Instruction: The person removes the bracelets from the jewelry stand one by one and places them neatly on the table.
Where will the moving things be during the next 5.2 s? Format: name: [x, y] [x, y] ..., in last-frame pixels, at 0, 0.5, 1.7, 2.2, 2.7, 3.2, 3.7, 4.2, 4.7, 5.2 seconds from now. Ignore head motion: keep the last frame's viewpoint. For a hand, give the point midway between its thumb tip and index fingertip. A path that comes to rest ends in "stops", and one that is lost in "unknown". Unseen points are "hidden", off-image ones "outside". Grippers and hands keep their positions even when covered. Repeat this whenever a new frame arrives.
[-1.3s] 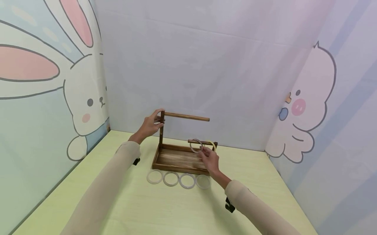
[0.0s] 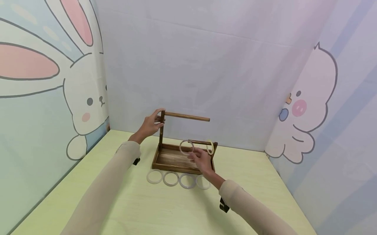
gray-brown bangle bracelet: [187, 148] [181, 154] [169, 175] [163, 184] [161, 189] [159, 192] stops
right hand: [190, 152] [185, 158] [173, 180] [167, 188] [165, 193] [166, 192] [167, 192] [168, 192] [172, 191] [183, 180]

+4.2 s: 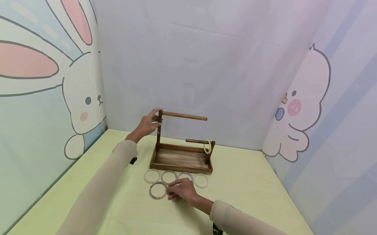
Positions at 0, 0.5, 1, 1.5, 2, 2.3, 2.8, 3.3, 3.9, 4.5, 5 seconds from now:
yellow bangle bracelet: [207, 147] [207, 147] [207, 147] [207, 147] [207, 147] [207, 147] [207, 147] [207, 147] [207, 146] [204, 146] [200, 146]
right hand: [166, 190] [170, 188] [181, 178] [191, 171] [199, 166] [204, 163] [207, 160] [210, 156] [209, 153] [206, 152] [202, 152]

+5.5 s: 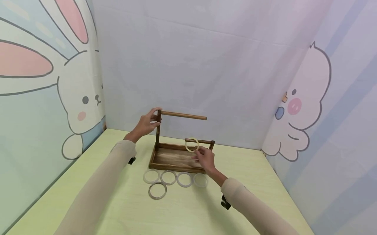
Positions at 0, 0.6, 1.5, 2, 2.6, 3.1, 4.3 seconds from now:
yellow bangle bracelet: [192, 145] [185, 145] [180, 156] [178, 163] [176, 179] [175, 189] [175, 193]
right hand: [195, 151] [189, 149] [185, 159] [184, 165] [182, 181] [182, 189] [182, 192]

